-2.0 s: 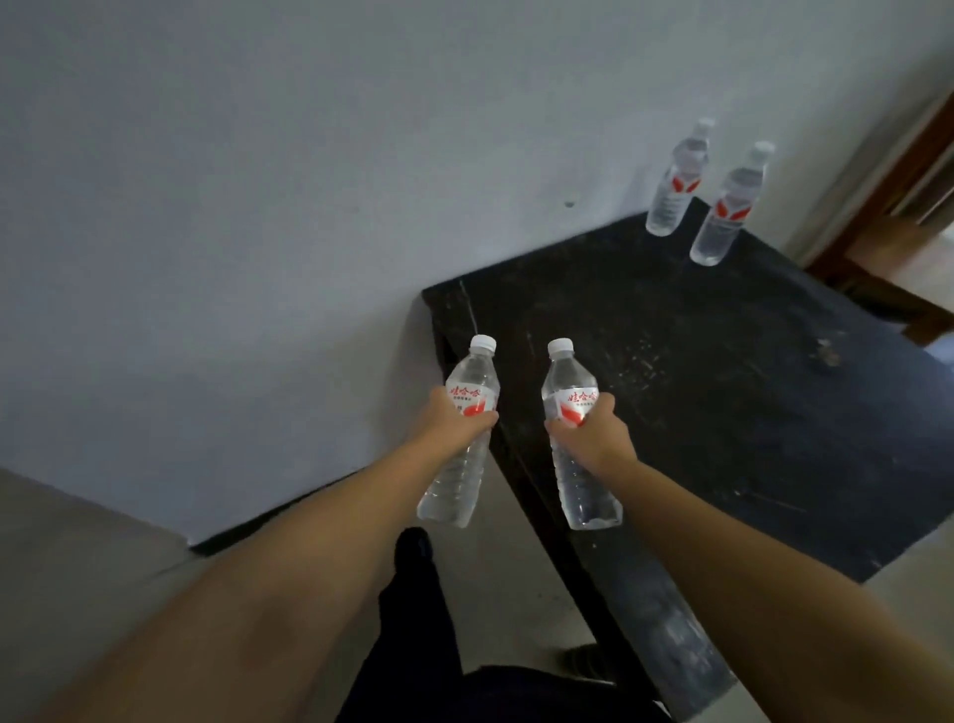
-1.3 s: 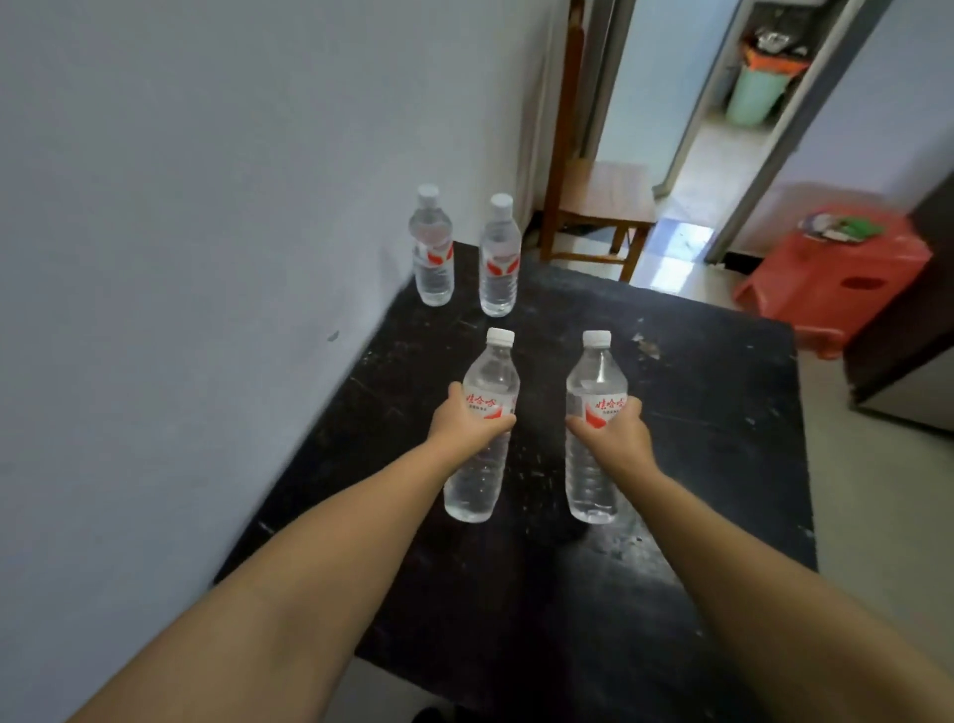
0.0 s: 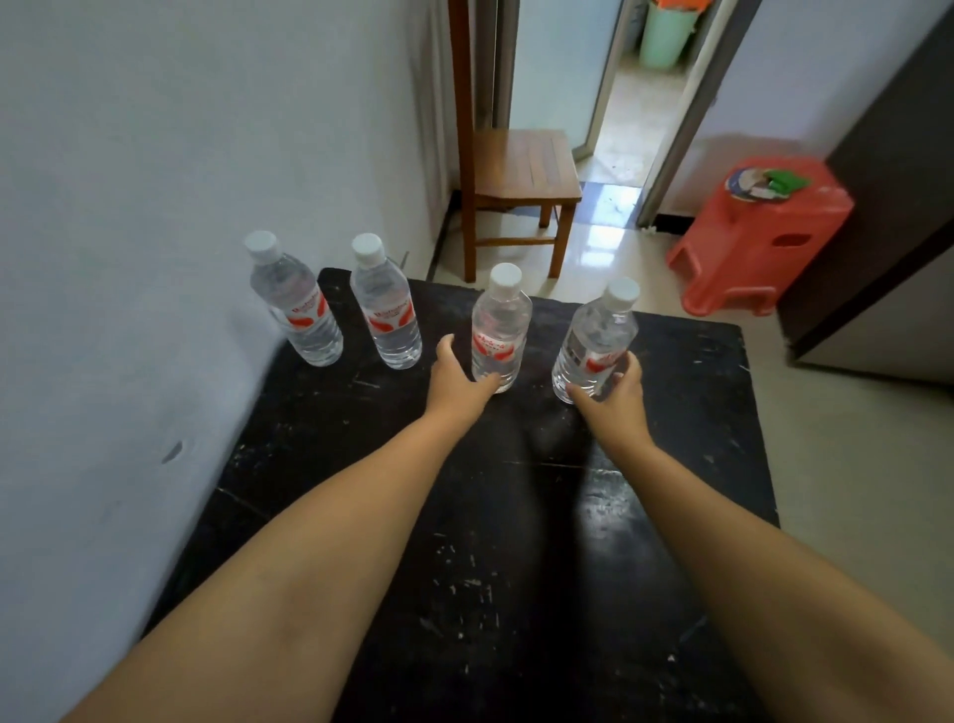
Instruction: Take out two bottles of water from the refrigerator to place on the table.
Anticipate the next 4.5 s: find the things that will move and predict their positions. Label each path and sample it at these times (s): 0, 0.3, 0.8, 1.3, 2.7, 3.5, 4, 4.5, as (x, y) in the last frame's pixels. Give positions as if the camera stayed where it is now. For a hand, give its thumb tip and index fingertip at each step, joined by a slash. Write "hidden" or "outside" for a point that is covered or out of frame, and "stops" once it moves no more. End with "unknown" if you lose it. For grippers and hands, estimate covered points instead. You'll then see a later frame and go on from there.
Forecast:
left hand: (499, 373)/(451, 332) (416, 462)/(406, 441) outside outside unknown
right hand: (563, 384)/(617, 351) (526, 483)/(542, 456) outside outside unknown

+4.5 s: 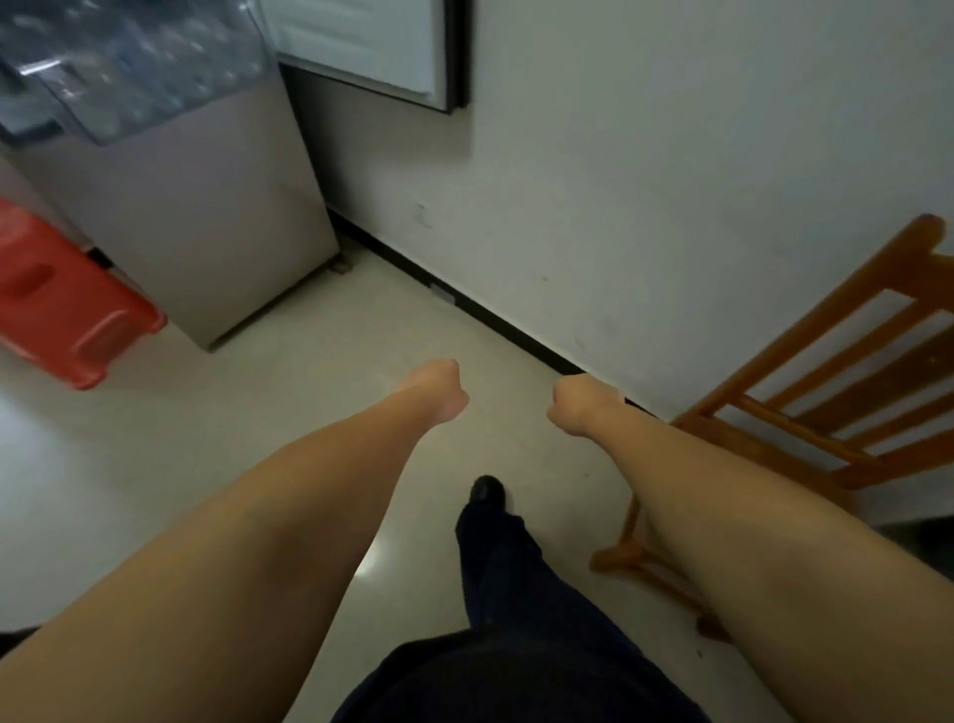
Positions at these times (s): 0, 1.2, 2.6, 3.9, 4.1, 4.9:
clear water bottle with red and white label: hidden hidden (69, 8) (103, 40) (98, 9) outside
clear water bottle with red and white label: hidden hidden (105, 4) (137, 22) outside outside
left hand: (454, 390)/(449, 379) (164, 66)/(167, 79) (98, 16)/(72, 19) (99, 5)/(95, 45) outside/(104, 2) outside
right hand: (557, 401)/(561, 402) (217, 70)/(226, 81) (90, 3)/(96, 8) (107, 6)/(133, 33) outside/(122, 7) outside

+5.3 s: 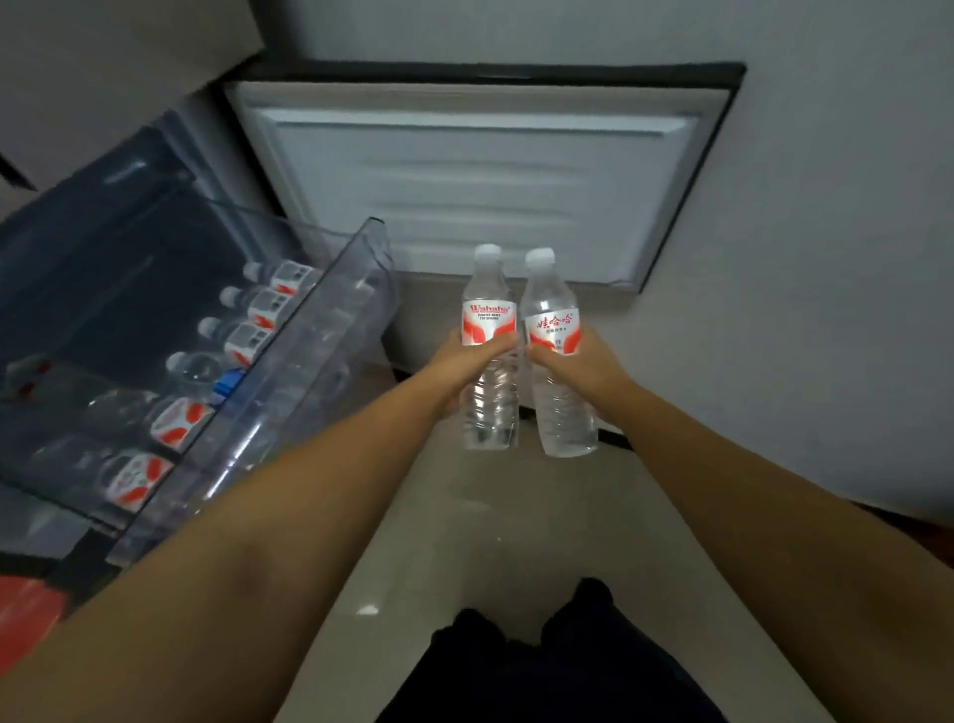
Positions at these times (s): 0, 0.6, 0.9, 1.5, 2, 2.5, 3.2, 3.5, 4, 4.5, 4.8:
clear water bottle with red and white label: (489, 350) (663, 537) (841, 675) outside outside hidden hidden hidden hidden hidden hidden
clear water bottle with red and white label: (558, 355) (790, 594) outside outside outside hidden hidden hidden hidden hidden hidden
left hand: (525, 342)/(514, 336) (707, 550)/(666, 521) (914, 718)/(842, 650) outside outside unknown
right hand: (522, 351)/(531, 346) (759, 567)/(777, 572) outside outside outside unknown

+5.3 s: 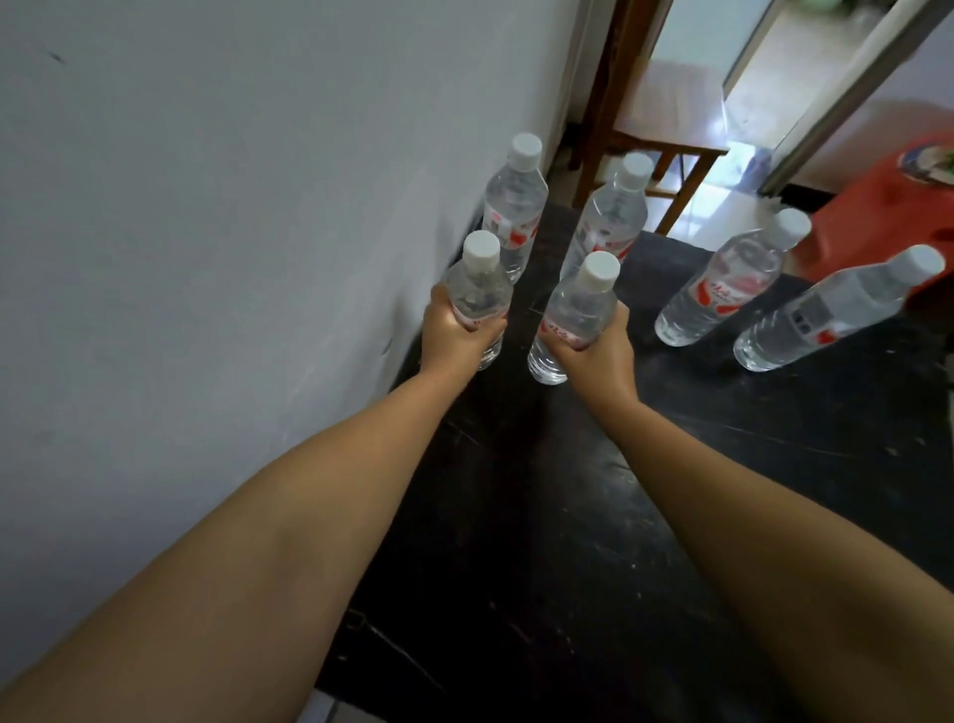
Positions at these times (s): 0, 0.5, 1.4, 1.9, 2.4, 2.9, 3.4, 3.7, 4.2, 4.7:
left hand: (506, 320)/(463, 285) (501, 346)/(450, 295) outside/(493, 704) outside outside outside outside outside outside outside
right hand: (545, 332)/(596, 296) (544, 361)/(602, 313) (612, 691)/(590, 647) outside outside outside outside outside outside outside

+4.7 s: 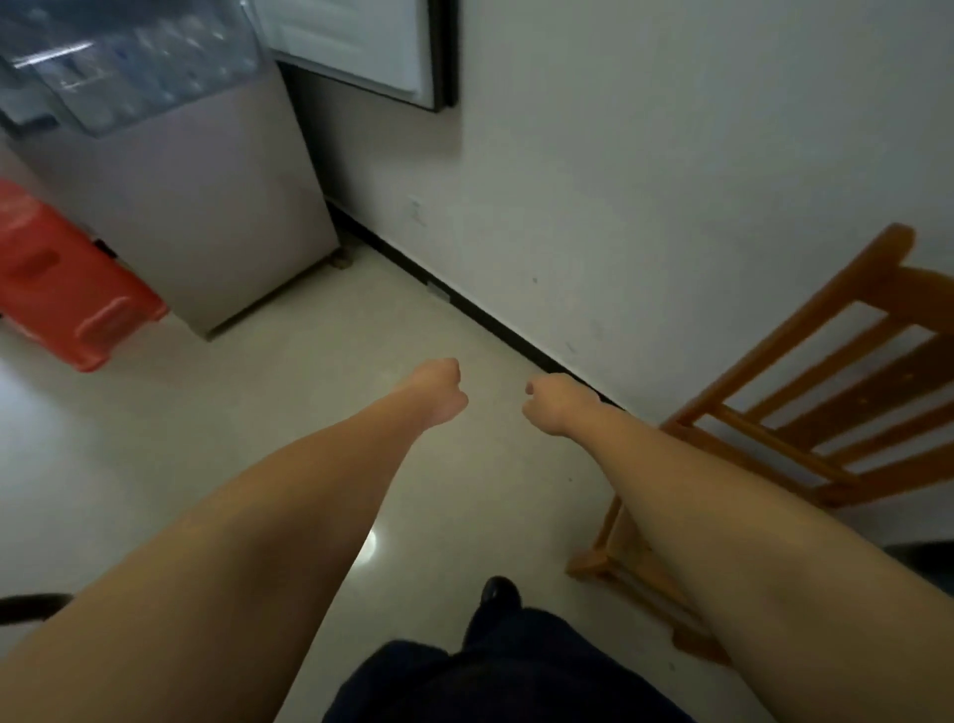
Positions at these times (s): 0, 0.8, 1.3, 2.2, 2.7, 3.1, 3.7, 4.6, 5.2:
clear water bottle with red and white label: hidden (21, 49) (21, 49) (21, 49) (30, 58) (63, 58) (82, 69) outside (233, 15)
clear water bottle with red and white label: hidden (55, 36) (55, 36) (55, 36) (60, 37) (90, 27) (107, 36) outside (277, 2)
left hand: (455, 392)/(451, 377) (222, 184)/(221, 185) (96, 64)/(101, 69) (40, 32)/(32, 39) (45, 33)/(13, 33) (59, 23)/(58, 49) (90, 38)/(32, 40) outside outside
right hand: (530, 399)/(531, 382) (287, 181)/(296, 179) (162, 85)/(173, 94) (56, 5)/(71, 16) (34, 20)/(56, 33) (62, 13)/(85, 29) (71, 17)/(117, 24) outside outside

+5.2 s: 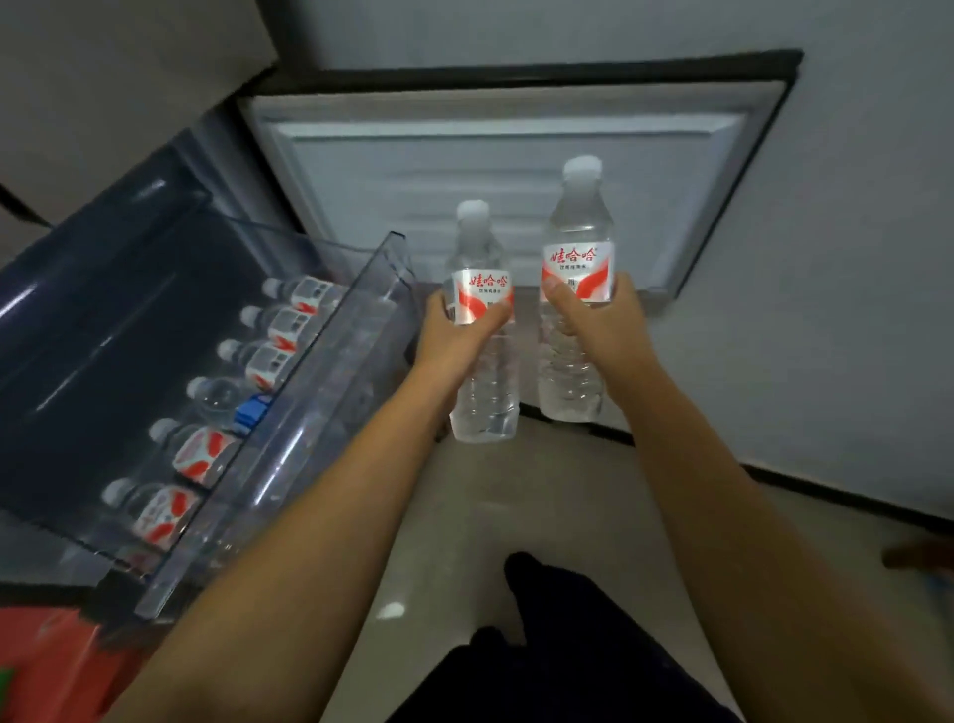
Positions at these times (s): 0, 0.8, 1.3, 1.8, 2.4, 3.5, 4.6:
clear water bottle with red and white label: (481, 325) outside outside outside hidden hidden hidden
clear water bottle with red and white label: (575, 292) outside outside hidden hidden hidden hidden
left hand: (510, 299)/(468, 288) outside outside outside unknown
right hand: (546, 282)/(575, 275) outside outside unknown

